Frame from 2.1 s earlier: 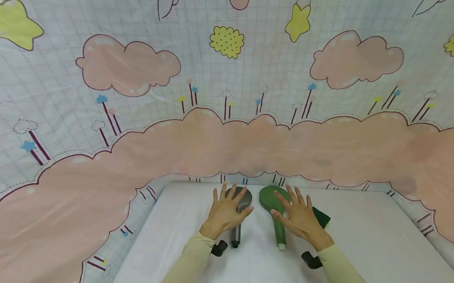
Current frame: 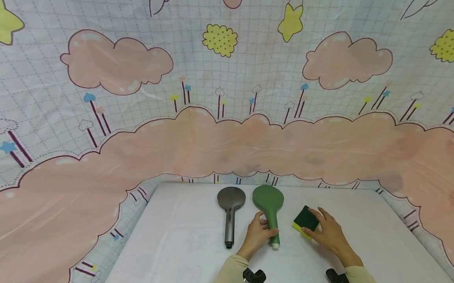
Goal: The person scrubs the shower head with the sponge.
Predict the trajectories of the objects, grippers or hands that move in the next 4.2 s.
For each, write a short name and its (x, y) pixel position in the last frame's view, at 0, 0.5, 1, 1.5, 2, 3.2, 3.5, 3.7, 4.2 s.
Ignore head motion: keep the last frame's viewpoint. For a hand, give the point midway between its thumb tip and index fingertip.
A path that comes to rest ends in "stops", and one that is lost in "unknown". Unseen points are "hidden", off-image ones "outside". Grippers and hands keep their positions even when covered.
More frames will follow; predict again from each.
green shower head: (269, 206) (269, 206) (269, 205) (269, 202) (266, 195) (256, 186) (253, 183) stops
green and yellow sponge: (306, 221) (306, 221) (305, 220) (306, 221) (307, 220) (306, 206) (300, 199) (294, 197) (274, 196)
left hand: (266, 220) (267, 222) (267, 220) (266, 218) (261, 215) (249, 211) (246, 210) (243, 209) (241, 209)

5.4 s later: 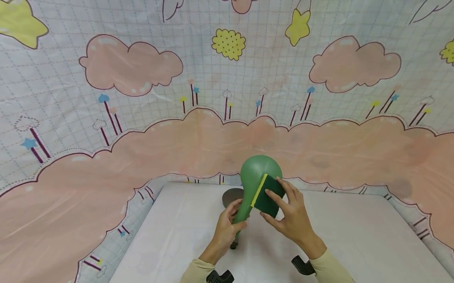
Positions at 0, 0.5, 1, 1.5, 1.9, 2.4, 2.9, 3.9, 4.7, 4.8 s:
green shower head: (253, 184) (253, 186) (253, 186) (253, 186) (253, 186) (251, 189) (252, 189) (254, 193) stops
green and yellow sponge: (268, 196) (266, 198) (270, 196) (273, 194) (270, 200) (278, 191) (274, 192) (282, 187) stops
right hand: (259, 202) (257, 206) (261, 203) (265, 202) (261, 208) (270, 198) (266, 200) (275, 193) (276, 190) (276, 189)

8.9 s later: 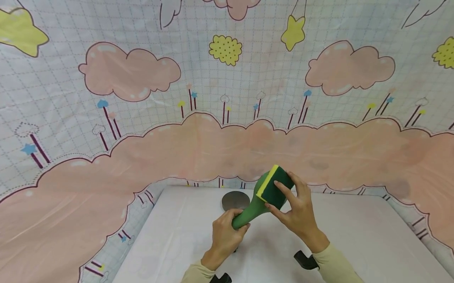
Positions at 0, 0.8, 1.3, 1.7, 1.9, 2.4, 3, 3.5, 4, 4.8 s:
green shower head: (258, 202) (257, 197) (256, 192) (256, 186) (254, 186) (254, 185) (252, 188) (253, 190) stops
green and yellow sponge: (275, 186) (276, 188) (275, 191) (270, 194) (273, 193) (277, 190) (269, 195) (274, 190) (276, 192) (277, 197)
right hand: (266, 194) (268, 196) (267, 199) (263, 201) (264, 200) (268, 197) (261, 203) (266, 198) (269, 199) (269, 204)

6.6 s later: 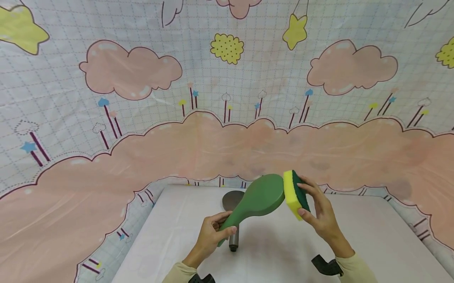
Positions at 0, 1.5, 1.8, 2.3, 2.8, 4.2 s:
green and yellow sponge: (296, 195) (299, 196) (298, 195) (293, 187) (286, 185) (274, 187)
left hand: (230, 220) (234, 223) (236, 222) (241, 219) (241, 220) (245, 221)
right hand: (292, 197) (297, 198) (294, 198) (288, 192) (282, 194) (266, 195)

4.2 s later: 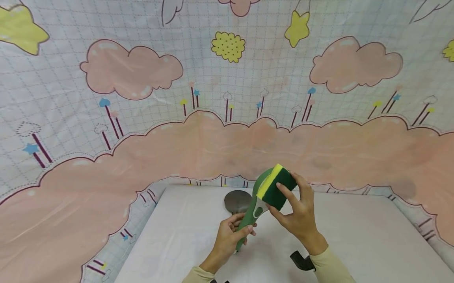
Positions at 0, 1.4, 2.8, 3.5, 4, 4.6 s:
green and yellow sponge: (276, 186) (277, 186) (279, 190) (287, 187) (283, 187) (276, 194)
right hand: (268, 195) (269, 193) (270, 198) (278, 193) (274, 194) (266, 201)

